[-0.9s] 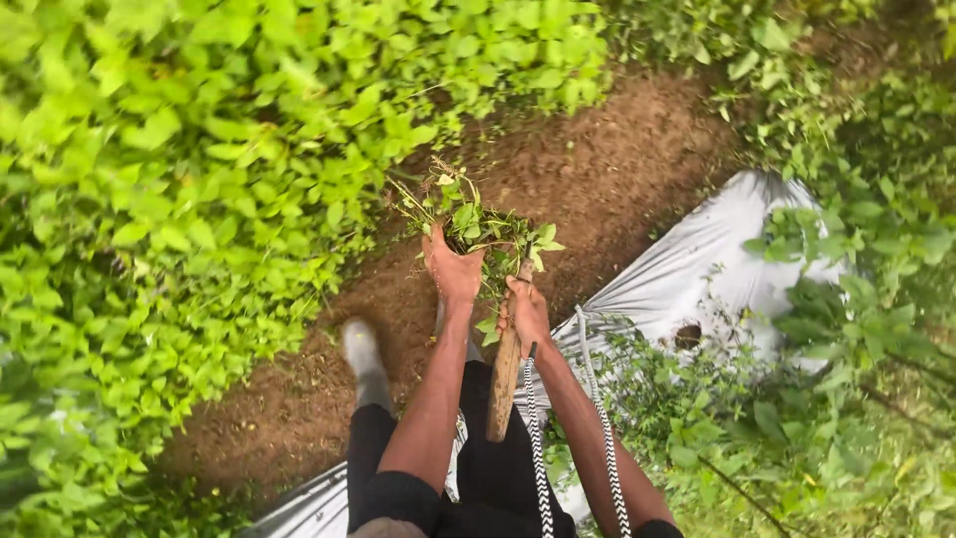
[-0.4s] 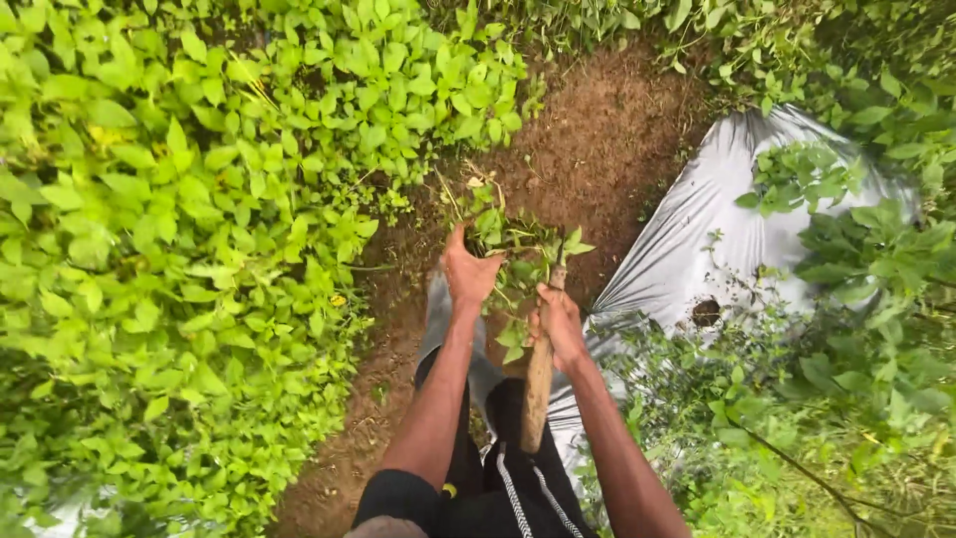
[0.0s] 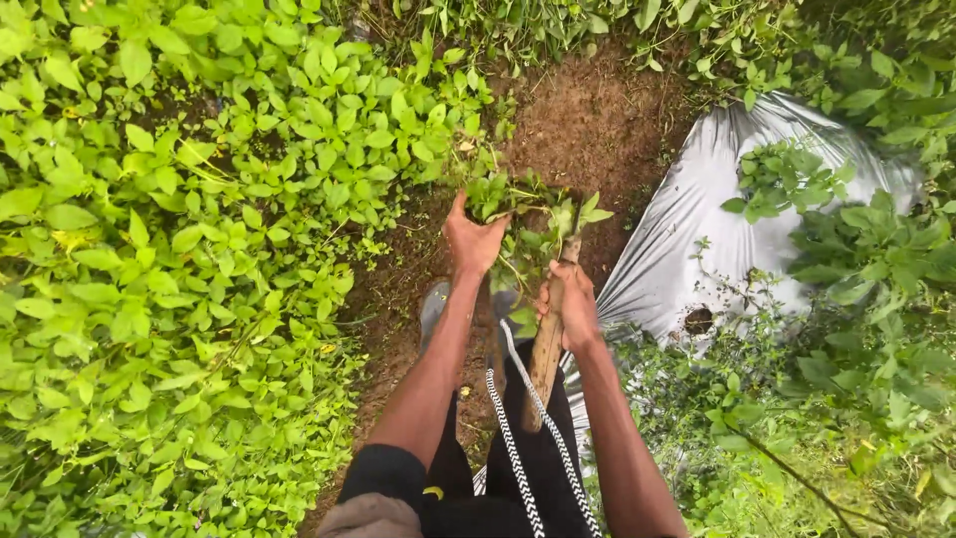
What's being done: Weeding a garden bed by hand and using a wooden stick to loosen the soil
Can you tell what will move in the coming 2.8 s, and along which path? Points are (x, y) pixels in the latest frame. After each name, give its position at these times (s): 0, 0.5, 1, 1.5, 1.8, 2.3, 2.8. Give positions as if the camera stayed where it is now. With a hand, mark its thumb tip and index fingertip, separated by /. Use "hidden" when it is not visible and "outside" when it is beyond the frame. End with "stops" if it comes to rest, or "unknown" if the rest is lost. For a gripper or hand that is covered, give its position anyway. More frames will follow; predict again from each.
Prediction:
bunch of pulled green weeds: (515, 214) (518, 41) outside stops
wooden-handled weeding hoe: (556, 314) (715, 63) outside outside outside (763, 9) (699, 34)
left hand: (503, 219)/(466, 192) outside outside outside outside outside (568, 2)/(554, 7)
right hand: (555, 265)/(556, 277) (708, 44)/(721, 25) outside outside outside outside (677, 35)/(672, 20)

